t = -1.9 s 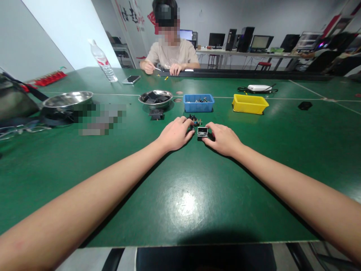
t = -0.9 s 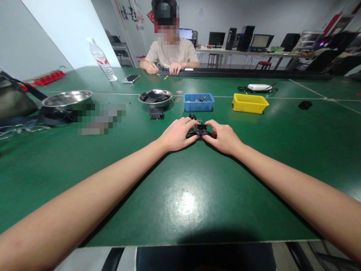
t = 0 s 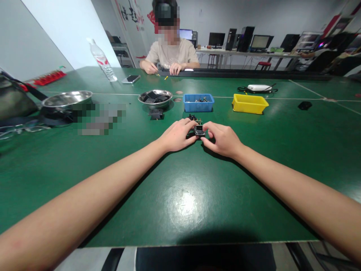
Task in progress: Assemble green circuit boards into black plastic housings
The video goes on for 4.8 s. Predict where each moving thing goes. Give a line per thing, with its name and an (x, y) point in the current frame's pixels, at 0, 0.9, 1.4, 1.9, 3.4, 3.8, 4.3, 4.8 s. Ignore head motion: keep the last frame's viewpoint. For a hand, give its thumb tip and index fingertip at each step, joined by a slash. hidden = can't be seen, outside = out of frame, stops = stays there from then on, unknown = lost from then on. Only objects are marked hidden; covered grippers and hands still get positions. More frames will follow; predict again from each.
black plastic housing box: (199, 131) (202, 133) (203, 133) (206, 130) (204, 131) (206, 124) (201, 130) (201, 131)
thin black rectangular frame: hidden hidden (191, 132) (193, 132) (194, 132) (198, 133) (200, 134) (202, 134)
right hand: (203, 139)/(201, 135) (198, 152)/(204, 154) (203, 137)/(203, 129) (208, 136)/(206, 127) (207, 134)/(203, 126) (208, 130)/(206, 122) (204, 135)/(201, 128) (204, 139)/(198, 127)

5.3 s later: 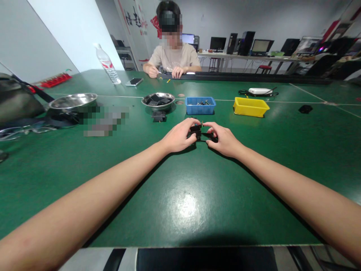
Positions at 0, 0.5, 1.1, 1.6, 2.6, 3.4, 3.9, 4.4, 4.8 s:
black plastic housing box: (195, 130) (188, 131) (189, 132) (189, 131) (187, 131) hidden hidden hidden hidden
thin black rectangular frame: (205, 137) (206, 136) (205, 135) (204, 135) (208, 134) (199, 142) (202, 141) (205, 140) (194, 136)
black plastic cover plate with posts: (194, 121) (194, 121) (194, 121) (194, 124) (195, 129) hidden hidden (201, 127) (201, 127)
small green circuit board: (201, 125) (201, 125) (201, 125) (201, 125) (201, 125) (201, 125) (207, 128) (211, 131) (213, 132)
left hand: (195, 135)/(200, 127) (192, 135)/(194, 125) (195, 135)/(196, 128) (197, 135)/(200, 123) (186, 132)/(193, 128) (194, 135)/(198, 131) (205, 146)/(203, 141) (202, 143)/(202, 143) (191, 139)/(194, 133)
right hand: (208, 142)/(201, 127) (210, 139)/(205, 129) (204, 140)/(201, 126) (204, 141)/(200, 126) (212, 138)/(210, 138) (204, 144)/(205, 143) (207, 135)/(199, 127) (208, 134)/(201, 130) (213, 133)/(208, 132)

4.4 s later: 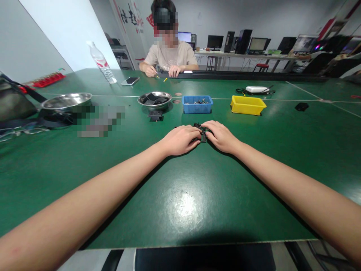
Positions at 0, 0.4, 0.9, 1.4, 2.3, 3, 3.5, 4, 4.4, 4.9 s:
thin black rectangular frame: (202, 139) (192, 135) hidden hidden hidden hidden hidden hidden hidden hidden
black plastic cover plate with posts: (197, 126) (197, 126) (197, 126) (206, 141) (201, 132) (200, 135) (203, 131) stops
small green circuit board: (207, 129) (210, 131) (213, 130) (214, 129) (213, 129) (212, 129) (215, 133) hidden hidden hidden
left hand: (199, 142)/(199, 142) (188, 138)/(191, 132) (199, 145)/(202, 135) (203, 147)/(205, 147) (198, 141)/(201, 135) (195, 135)/(196, 135) (200, 133)/(198, 134) (199, 131)/(193, 135) (199, 131)/(191, 136) (200, 132)/(194, 134)
right hand: (205, 133)/(198, 129) (210, 132)/(205, 131) (213, 131)/(209, 130) (215, 130)/(211, 125) (218, 128)/(213, 127) (216, 127)/(212, 125) (207, 131)/(202, 128) (208, 130)/(204, 130) (205, 133)/(201, 129) (204, 135)/(202, 133)

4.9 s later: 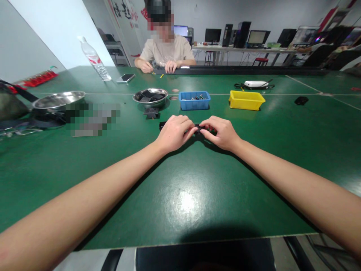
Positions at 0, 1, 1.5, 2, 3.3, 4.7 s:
left hand: (197, 129)/(191, 131) (193, 126)/(191, 128) (193, 126)/(191, 128) (200, 136)/(196, 130) (192, 124)/(192, 120) (201, 136)/(197, 122)

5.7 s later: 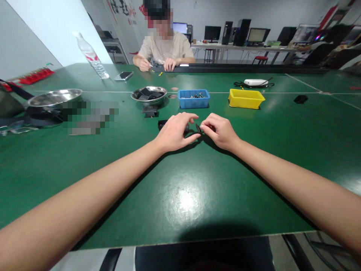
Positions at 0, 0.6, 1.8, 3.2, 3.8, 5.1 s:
small green circuit board: hidden hidden hidden (207, 124) (215, 123) hidden
left hand: (199, 136)/(198, 119) (199, 137)/(198, 125) (197, 134)/(196, 123) (178, 129)/(179, 121) (163, 133)/(172, 123) (165, 130)/(169, 122)
right hand: (200, 126)/(201, 132) (200, 124)/(201, 131) (202, 124)/(202, 129) (213, 128)/(206, 117) (214, 124)/(211, 120) (203, 135)/(197, 137)

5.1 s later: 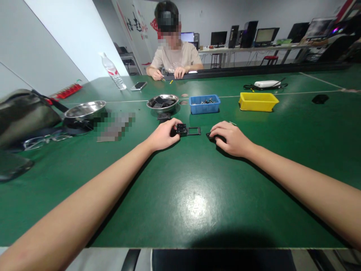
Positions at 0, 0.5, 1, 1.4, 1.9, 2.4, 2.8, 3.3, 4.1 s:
small green circuit board: hidden hidden (227, 126) (226, 130) (218, 131) (217, 128) (223, 130) stops
right hand: (216, 139)/(209, 141) (216, 136)/(210, 135) (229, 126)/(223, 123) (231, 126)/(226, 127) (228, 125)/(224, 124) (219, 131)/(218, 130) (228, 127)/(231, 133) (229, 128)/(230, 128) (226, 127)/(223, 130)

